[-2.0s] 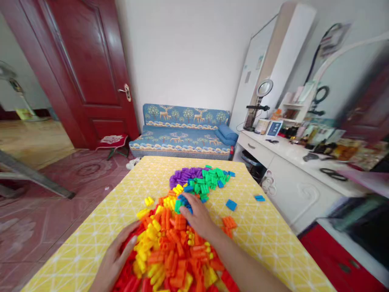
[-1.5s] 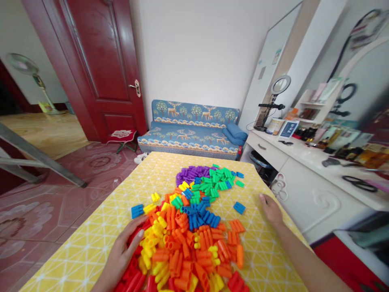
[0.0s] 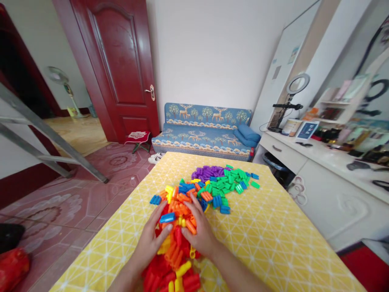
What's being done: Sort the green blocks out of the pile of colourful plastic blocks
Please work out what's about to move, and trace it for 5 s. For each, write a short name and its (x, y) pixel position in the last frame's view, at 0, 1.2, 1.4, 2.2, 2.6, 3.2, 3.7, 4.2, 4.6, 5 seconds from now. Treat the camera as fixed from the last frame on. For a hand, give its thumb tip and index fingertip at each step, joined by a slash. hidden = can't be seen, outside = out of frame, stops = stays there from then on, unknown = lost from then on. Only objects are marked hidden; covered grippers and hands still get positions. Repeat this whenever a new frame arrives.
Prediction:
pile of colourful plastic blocks: (185, 217) (194, 200) (199, 206) (200, 214) (203, 222) (206, 216) (205, 218) (203, 215) (201, 217) (203, 223)
left hand: (170, 224)/(168, 204) (167, 201)/(167, 191) (180, 189)/(180, 180) (192, 180)/(187, 175) (205, 190)/(204, 185) (209, 190)/(213, 190) (210, 171)/(204, 164) (211, 176)/(209, 166) (212, 181)/(212, 172) (210, 192)/(211, 182)
right hand: (183, 232)/(185, 203) (206, 171)/(207, 173) (204, 181)/(202, 182) (240, 175)/(242, 174) (224, 195)/(222, 188) (236, 189)/(229, 181) (239, 166)/(237, 166) (212, 167)/(211, 167) (211, 175)/(209, 173) (208, 185)/(203, 185)

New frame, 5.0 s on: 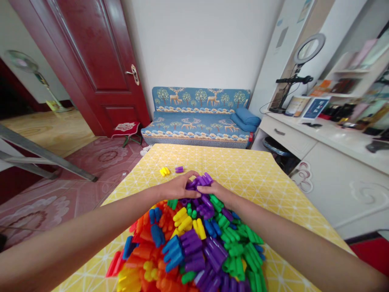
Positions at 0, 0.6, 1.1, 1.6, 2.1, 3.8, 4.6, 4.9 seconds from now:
pile of colourful plastic blocks: (191, 239) (188, 243) (189, 238) (189, 233) (180, 264) (176, 264) (180, 252) (172, 248)
left hand: (200, 196)/(202, 180) outside/(179, 241) (165, 168)/(160, 161) (198, 195)/(204, 186) (190, 250)/(200, 222) outside/(160, 234) outside/(128, 287) outside/(109, 271)
right hand: (197, 186)/(192, 185) outside/(170, 246) (247, 196)/(243, 185) (201, 190)/(200, 175) (195, 236)/(183, 209) (221, 290)/(216, 221) outside/(194, 291) outside/(162, 259)

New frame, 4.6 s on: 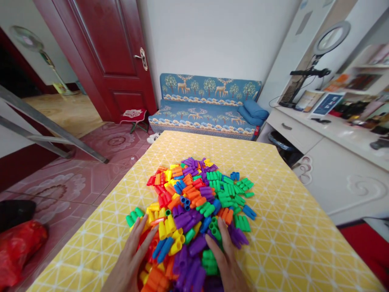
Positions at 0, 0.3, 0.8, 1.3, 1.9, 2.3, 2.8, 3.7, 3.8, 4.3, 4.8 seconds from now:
pile of colourful plastic blocks: (193, 215) (187, 212) (185, 211) (182, 209) (172, 209) (171, 207) (172, 206) (163, 231) (163, 231) (158, 214) (158, 210)
left hand: (162, 279)/(157, 231) (143, 266)/(140, 222) (125, 276)/(131, 224) (164, 171)/(161, 162) (164, 166)/(165, 161) (165, 167)/(165, 161) (168, 172)/(165, 163) (99, 281)/(106, 231) outside/(113, 245) (131, 289)/(125, 244) (163, 231)/(159, 202)
right hand: (199, 290)/(206, 239) (168, 273)/(180, 217) (181, 248)/(183, 208) (235, 180)/(235, 173) (195, 167)/(200, 162) (183, 163)/(193, 156) (213, 154)/(222, 154) outside outside outside/(135, 249) (198, 240)/(209, 213)

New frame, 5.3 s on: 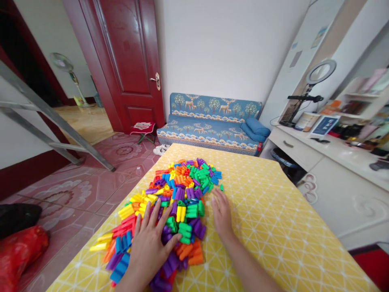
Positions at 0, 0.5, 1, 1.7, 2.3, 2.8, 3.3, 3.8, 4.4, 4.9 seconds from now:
pile of colourful plastic blocks: (167, 215) (166, 209) (169, 210) (167, 212) (167, 215) (171, 216) (183, 214) (193, 213) (188, 213) (189, 213)
left hand: (177, 231)/(173, 206) (174, 231)/(172, 207) (176, 231)/(172, 207) (177, 232)/(173, 207) (122, 211)/(117, 201) (140, 208)/(141, 196) (178, 207)/(178, 195) (203, 211)/(205, 198) (145, 185)/(146, 179) (173, 191)/(173, 184)
right hand: (213, 199)/(212, 190) (205, 168)/(210, 165) (220, 178)/(223, 171) (209, 183)/(218, 178) (203, 194)/(211, 185) (191, 212)/(200, 193) (199, 210)/(200, 198) (216, 208)/(216, 197) (214, 207)/(214, 197) (210, 208)/(212, 198)

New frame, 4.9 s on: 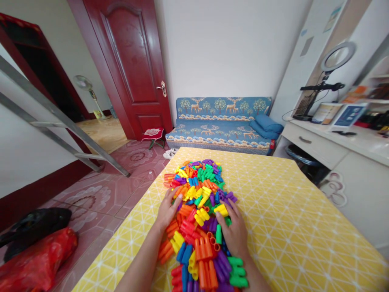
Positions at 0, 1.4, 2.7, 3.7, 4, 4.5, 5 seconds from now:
pile of colourful plastic blocks: (198, 217) (201, 209) (204, 202) (209, 211) (208, 212) (210, 209) (209, 207)
left hand: (181, 195)/(181, 187) (182, 173)/(184, 171) (192, 158)/(192, 159) (210, 175)/(210, 168) (204, 177)/(199, 174) (201, 179)/(198, 174) (201, 180)/(196, 170)
right hand: (218, 212)/(221, 201) (231, 209)/(232, 201) (231, 208)/(233, 200) (232, 208)/(233, 201) (241, 209)/(237, 203) (220, 163)/(220, 160) unknown

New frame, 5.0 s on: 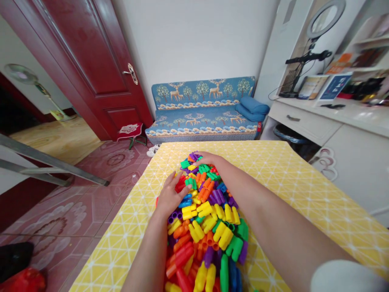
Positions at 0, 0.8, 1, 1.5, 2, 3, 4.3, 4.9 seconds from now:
pile of colourful plastic blocks: (204, 219) (205, 227) (205, 226) (202, 221) (205, 223) (199, 230) (202, 266) (199, 261)
left hand: (190, 186)/(182, 172) (181, 179)/(183, 173) (182, 179)/(184, 173) (185, 164)/(182, 160) (201, 167)/(202, 159) (191, 168)/(189, 165) outside outside/(200, 289)

